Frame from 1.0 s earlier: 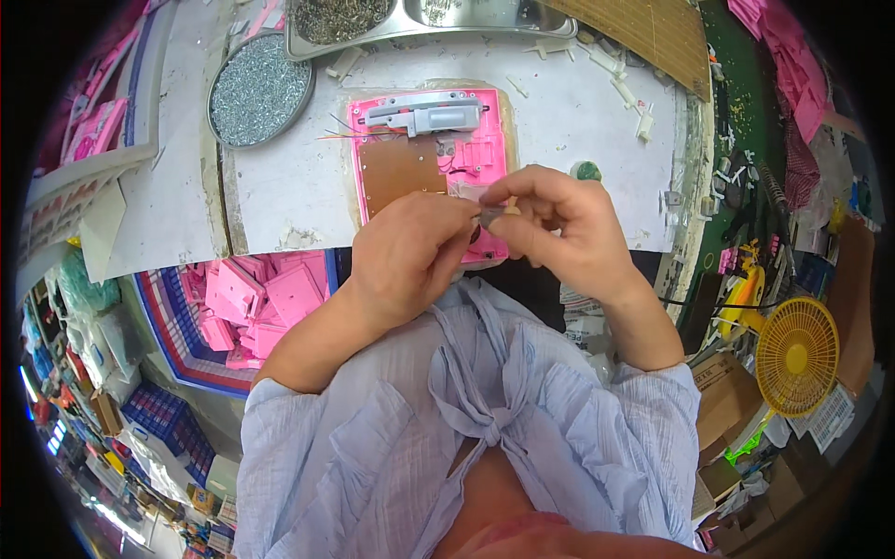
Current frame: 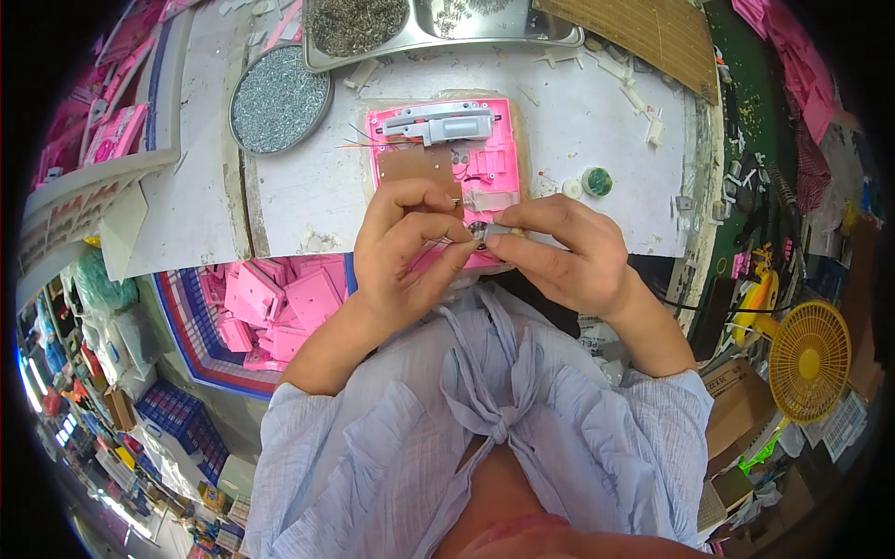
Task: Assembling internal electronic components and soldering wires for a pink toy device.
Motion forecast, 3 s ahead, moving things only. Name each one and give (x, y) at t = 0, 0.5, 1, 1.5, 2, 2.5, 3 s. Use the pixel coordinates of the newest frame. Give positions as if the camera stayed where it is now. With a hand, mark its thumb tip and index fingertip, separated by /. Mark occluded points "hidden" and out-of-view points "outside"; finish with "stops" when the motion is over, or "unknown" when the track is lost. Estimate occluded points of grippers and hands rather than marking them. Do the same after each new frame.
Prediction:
small silver motor: (481, 231) (486, 205) (499, 162) (497, 163) (492, 162) (488, 161) (484, 160)
left hand: (467, 245)/(459, 230) (441, 223)/(436, 199) (415, 200)/(413, 192) (412, 204)/(408, 198) (387, 221)/(355, 184) (467, 164)/(481, 163) (451, 153)/(459, 147)
right hand: (506, 254)/(489, 241) (517, 224)/(506, 206) (513, 174)/(506, 150) (504, 166)/(497, 140) (454, 167)/(440, 152) (491, 169)/(486, 154) (746, 259)/(751, 247)

